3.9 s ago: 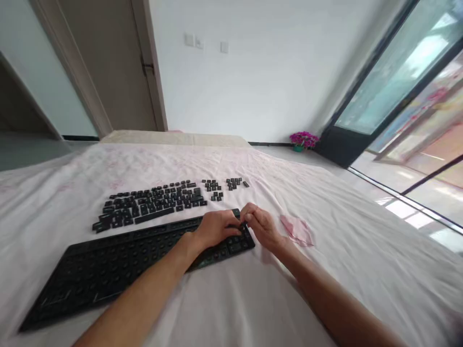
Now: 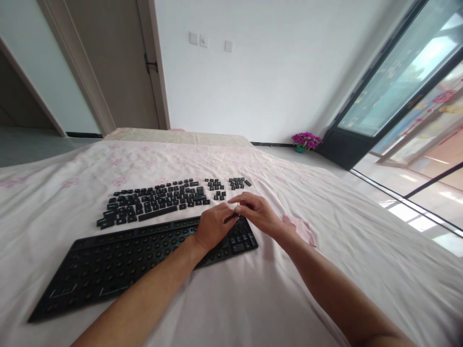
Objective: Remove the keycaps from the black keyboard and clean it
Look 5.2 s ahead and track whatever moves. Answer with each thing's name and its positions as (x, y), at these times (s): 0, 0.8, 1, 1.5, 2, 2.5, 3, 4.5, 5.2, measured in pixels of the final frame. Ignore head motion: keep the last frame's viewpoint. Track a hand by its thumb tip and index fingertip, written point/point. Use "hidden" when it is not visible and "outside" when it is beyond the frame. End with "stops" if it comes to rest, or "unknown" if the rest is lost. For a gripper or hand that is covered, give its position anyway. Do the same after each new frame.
black wire keycap puller: (236, 212) (237, 225) (229, 225) (224, 228) (230, 225) (223, 224) (224, 223) (215, 216) (207, 209)
small black keycap: hidden hidden hidden hidden hidden hidden hidden (221, 220) (235, 192)
left hand: (237, 217)/(236, 218) (211, 262)/(223, 217) (208, 261)/(220, 218) (228, 242)/(225, 236) (229, 240)/(226, 235) (218, 234)/(226, 235) (225, 240)/(224, 237) (216, 218)/(221, 217) (211, 214)/(214, 213)
right hand: (236, 208)/(230, 204) (243, 219)/(237, 226) (235, 221)/(230, 230) (229, 227)/(225, 234) (233, 220)/(227, 228) (227, 223)/(224, 231) (226, 220)/(224, 229) (222, 224)/(218, 218) (237, 193)/(236, 190)

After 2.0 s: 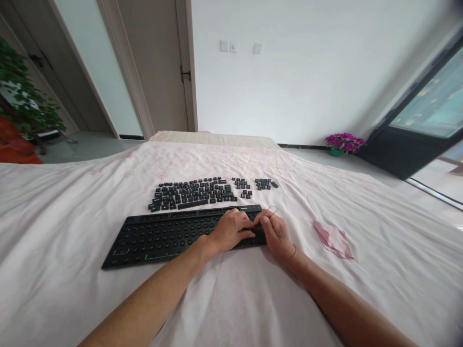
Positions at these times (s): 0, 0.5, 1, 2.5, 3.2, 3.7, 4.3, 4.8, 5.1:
black wire keycap puller: (258, 222) (252, 220) (253, 219) (245, 212) (236, 205) (237, 206) (252, 213) (269, 218) (266, 221)
small black keycap: hidden hidden hidden (250, 216) (261, 192) stops
left hand: (257, 237)/(253, 232) (245, 229)/(254, 232) (253, 236)/(251, 233) (245, 214)/(250, 213) (240, 210)/(242, 210) (240, 210)/(243, 211) (252, 226)/(252, 223) (248, 230)/(254, 226) (248, 231)/(255, 226)
right hand: (261, 217)/(255, 224) (256, 219)/(253, 226) (256, 216)/(252, 225) (250, 221)/(246, 215) (263, 194)/(262, 191) (265, 191)/(262, 190) (257, 212)/(253, 219) (272, 214)/(269, 223) (268, 218)/(263, 228)

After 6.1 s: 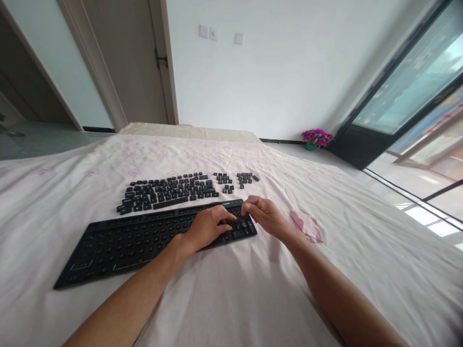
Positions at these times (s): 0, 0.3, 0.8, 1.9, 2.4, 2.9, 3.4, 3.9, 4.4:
black wire keycap puller: (244, 210) (239, 217) (239, 217) (240, 209) (226, 205) stops
small black keycap: hidden hidden hidden hidden (234, 211) (237, 211) (250, 187) stops
left hand: (230, 228)/(235, 220) (230, 227)/(237, 224) (236, 227)/(238, 226) (241, 217)/(235, 223) (234, 209)/(233, 210) (233, 208)/(234, 211) (232, 208)/(233, 210) (232, 208)/(233, 211) (231, 210)/(230, 214)
right hand: (243, 205)/(244, 217) (239, 215)/(238, 226) (241, 213)/(239, 222) (246, 206)/(236, 210) (234, 215)/(229, 210) (239, 211)/(235, 211) (253, 186)/(250, 186) (249, 185)/(246, 185) (251, 180)/(247, 178)

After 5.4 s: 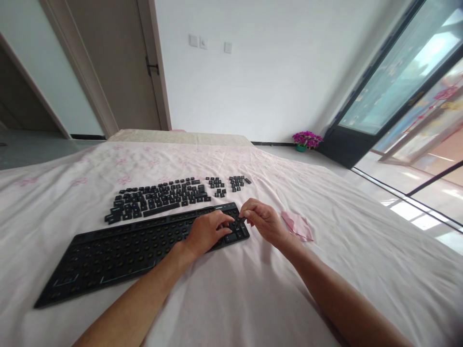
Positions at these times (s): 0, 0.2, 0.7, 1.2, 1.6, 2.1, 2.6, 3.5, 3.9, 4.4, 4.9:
black wire keycap puller: (242, 217) (240, 216) (236, 215) (229, 202) (225, 205) (220, 200) (221, 201) (226, 202) (239, 209) (242, 218) (222, 224)
small black keycap: hidden hidden hidden hidden (231, 210) (246, 191) (243, 187) stops
left hand: (230, 231)/(233, 223) (229, 231)/(234, 223) (240, 227)/(240, 227) (233, 212)/(232, 215) (229, 210)/(232, 210) (222, 203)/(225, 204) (224, 205)/(226, 207) (226, 208)/(226, 212) (230, 223)/(234, 217) (224, 225)/(232, 224) (220, 226)/(224, 228)
right hand: (244, 211)/(242, 220) (242, 212)/(241, 220) (239, 214)/(237, 223) (238, 209)/(231, 204) (231, 215)/(227, 212) (247, 191)/(246, 189) (246, 187)/(245, 185) (240, 189)/(238, 181) (241, 198)/(240, 205) (245, 213)/(247, 208) (226, 226)/(221, 227)

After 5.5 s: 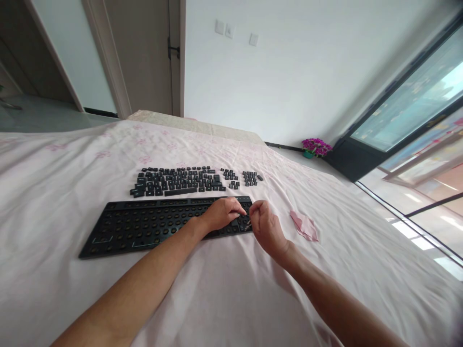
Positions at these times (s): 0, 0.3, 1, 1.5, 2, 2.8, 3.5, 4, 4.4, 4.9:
black wire keycap puller: (250, 214) (242, 211) (246, 210) (250, 211) (256, 214) (241, 199) (229, 192) (231, 195) (231, 195) (243, 204)
wide black keycap: hidden hidden hidden hidden hidden (246, 208) (255, 187) (251, 188) stops
left hand: (237, 214)/(245, 217) (237, 214)/(242, 218) (239, 216)/(243, 219) (245, 229)/(247, 224) (251, 226)/(250, 226) (243, 208)/(243, 207) (233, 200)/(235, 199) (233, 201)/(236, 200) (234, 202)/(236, 200) (246, 215)/(245, 211)
right hand: (253, 211)/(249, 212) (247, 213)/(243, 213) (247, 212)/(243, 218) (251, 213)/(246, 220) (260, 206)/(253, 217) (245, 206)/(242, 208) (258, 187)/(258, 188) (254, 187)/(252, 188) (257, 183)/(255, 184) (252, 203)/(247, 204)

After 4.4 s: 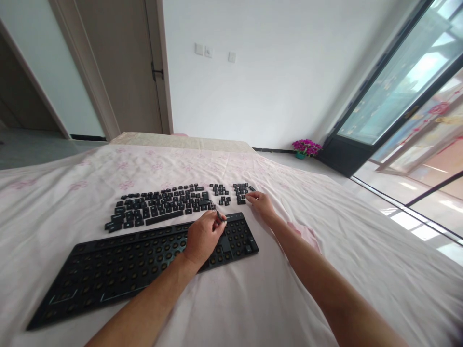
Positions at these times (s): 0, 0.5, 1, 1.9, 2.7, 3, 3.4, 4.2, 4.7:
black wire keycap puller: (218, 215) (232, 226) (259, 236) (254, 239) (240, 221) (229, 215) (228, 215) (221, 210) (221, 210)
small black keycap: hidden hidden hidden hidden hidden hidden (242, 251) (249, 201) (249, 201)
left hand: (223, 222)/(224, 220) (236, 236)/(236, 231) (240, 247)/(239, 241) (249, 253)/(250, 248) (244, 230)/(243, 233) (240, 226)/(239, 226) (238, 225)/(237, 224) (226, 219)/(225, 221) (226, 219)/(225, 222)
right hand: (247, 196)/(246, 197) (239, 225)/(234, 226) (261, 232)/(256, 242) (256, 239)/(250, 248) (256, 225)/(246, 220) (247, 232)/(242, 228) (244, 253)/(244, 251) (251, 199)/(250, 200) (251, 198)/(249, 198)

